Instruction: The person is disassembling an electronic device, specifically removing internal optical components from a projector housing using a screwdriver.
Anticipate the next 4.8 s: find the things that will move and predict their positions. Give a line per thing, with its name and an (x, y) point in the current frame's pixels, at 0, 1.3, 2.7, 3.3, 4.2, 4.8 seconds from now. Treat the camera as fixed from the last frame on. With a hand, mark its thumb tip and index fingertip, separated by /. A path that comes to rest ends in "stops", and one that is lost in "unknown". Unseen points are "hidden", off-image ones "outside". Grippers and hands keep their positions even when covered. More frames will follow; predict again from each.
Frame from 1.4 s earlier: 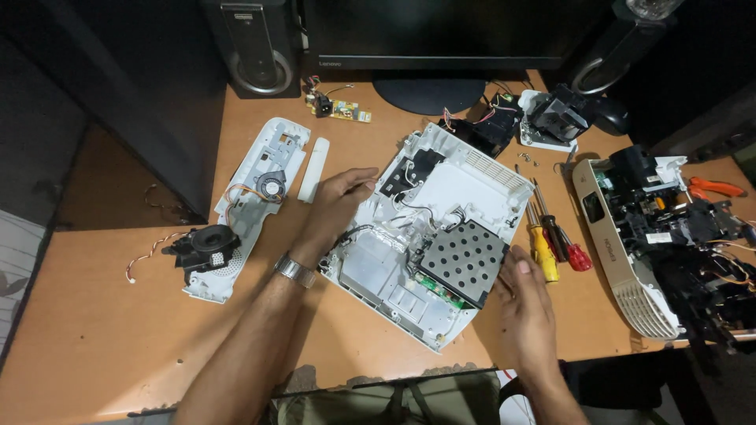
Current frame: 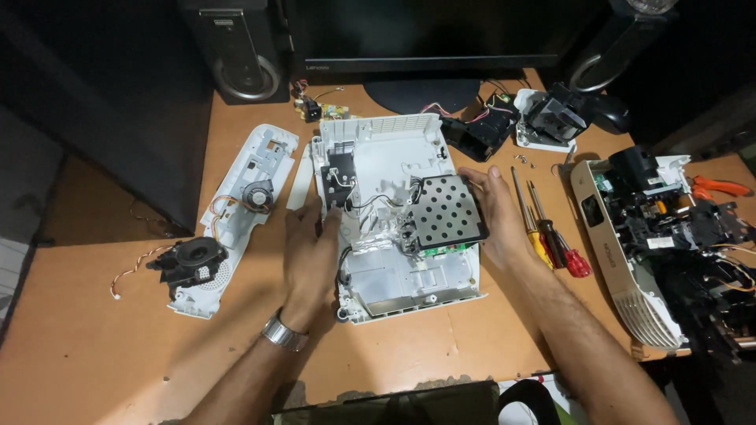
left hand: (338, 210)/(321, 203) (337, 206)/(338, 222) (406, 263)/(398, 262) (406, 259)/(393, 263) (404, 252)/(394, 257) (404, 251)/(395, 260)
right hand: (501, 169)/(462, 169) (507, 194)/(473, 184) (438, 276)/(437, 272) (420, 276)/(425, 269) (421, 262)/(428, 287) (419, 260)/(426, 290)

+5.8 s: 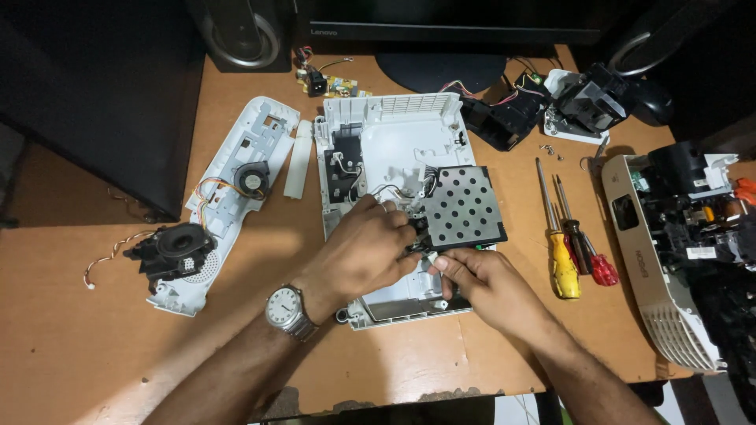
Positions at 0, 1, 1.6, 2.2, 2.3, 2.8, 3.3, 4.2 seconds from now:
left hand: (423, 259)/(402, 251) (415, 248)/(406, 256) (401, 239)/(403, 239) (411, 252)/(396, 257) (412, 253)/(397, 258) (411, 256)/(410, 236) (412, 257)/(416, 236) (412, 252)/(415, 242)
right hand: (437, 257)/(433, 282) (439, 258)/(442, 274) (454, 268)/(446, 265) (451, 262)/(443, 263) (452, 262)/(446, 263) (448, 264)/(445, 261) (442, 268)/(441, 264) (454, 266)/(437, 264)

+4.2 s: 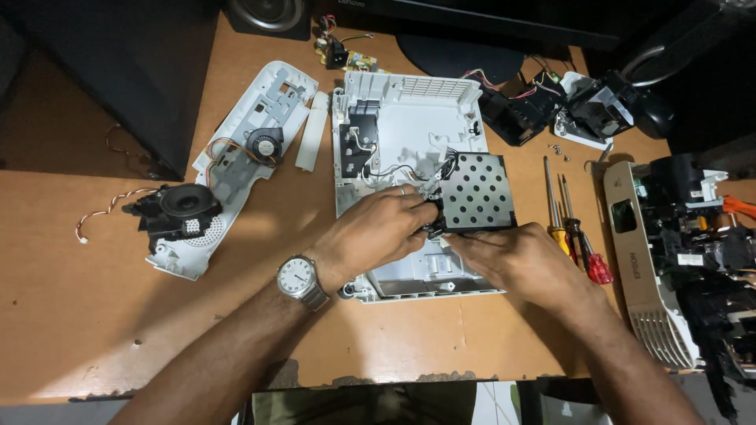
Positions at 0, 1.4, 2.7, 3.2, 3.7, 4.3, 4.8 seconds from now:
left hand: (424, 235)/(427, 225) (434, 250)/(426, 271) (431, 245)/(425, 223) stops

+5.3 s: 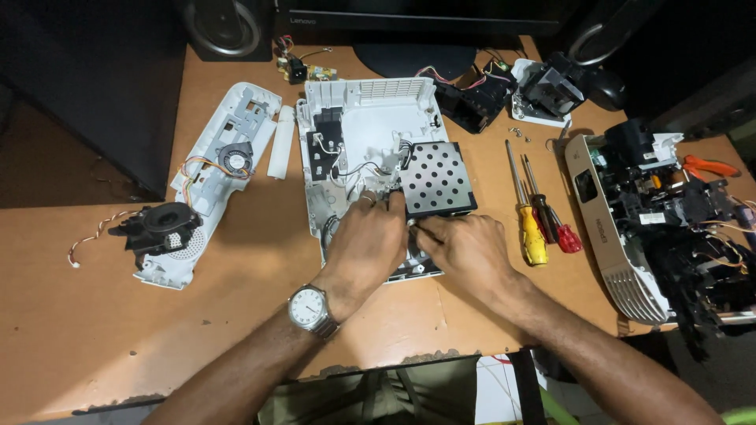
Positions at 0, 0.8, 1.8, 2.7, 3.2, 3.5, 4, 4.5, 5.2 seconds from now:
white projector base housing with perforated metal shield: (379, 181) (379, 181) (379, 181) (391, 189) (401, 193) (396, 194) (404, 186) (403, 180) (401, 167)
left hand: (402, 233)/(395, 216) (391, 228)/(393, 213) (368, 175)/(379, 171) (369, 88)/(366, 86) (337, 92)/(346, 100) (305, 122)/(315, 121) (299, 156)/(292, 160) (295, 158)/(290, 163) (343, 165)/(343, 166)
right hand: (419, 234)/(430, 243) (425, 237)/(424, 233) (481, 232)/(486, 257) (469, 285)/(445, 287) (507, 287)/(463, 272) (539, 256)/(500, 243) (526, 180)/(495, 178) (513, 156)/(491, 160) (506, 155)/(505, 149)

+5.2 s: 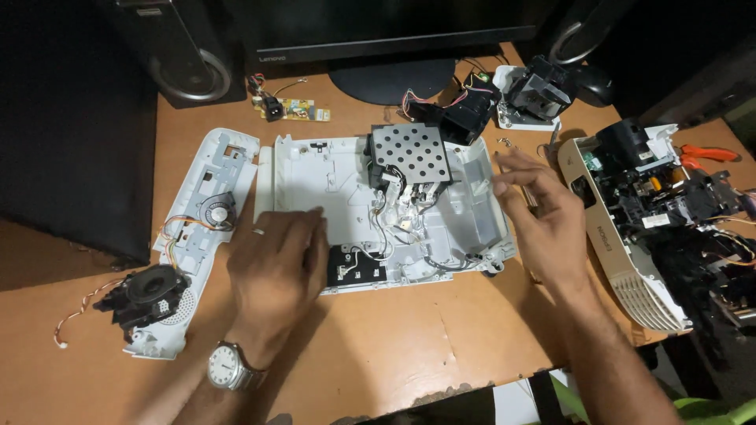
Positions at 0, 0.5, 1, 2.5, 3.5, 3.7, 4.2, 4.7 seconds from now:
left hand: (323, 220)/(323, 221) (351, 235)/(345, 234) (360, 246)/(360, 234) (378, 228)/(379, 201) (375, 222)/(380, 215) (379, 216)/(386, 207) (390, 220)/(385, 222) (388, 223)/(388, 224)
right hand: (494, 186)/(492, 178) (432, 248)/(432, 241) (429, 223)/(423, 214) (436, 197)/(446, 196) (433, 201)/(440, 197) (430, 201)/(438, 198) (434, 207)/(442, 203) (433, 218)/(429, 217)

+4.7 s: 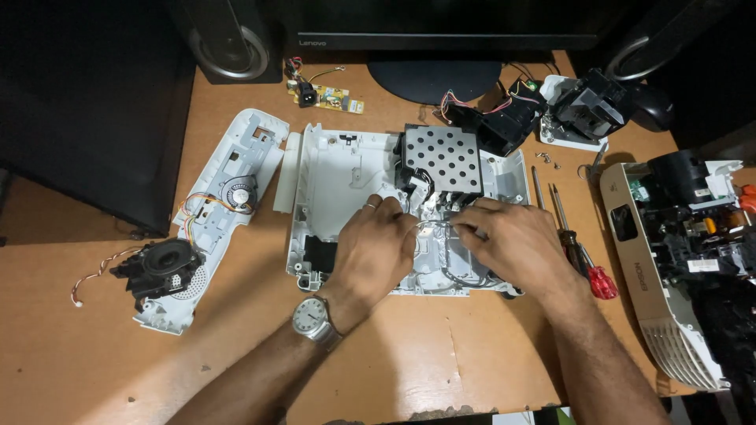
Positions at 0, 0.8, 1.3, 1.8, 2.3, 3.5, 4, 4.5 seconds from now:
left hand: (411, 228)/(411, 228) (403, 226)/(402, 230) (405, 237)/(403, 233) (403, 240)/(402, 229) (405, 220)/(407, 214) (404, 225)/(410, 213) (397, 227)/(411, 221) (398, 228)/(409, 220)

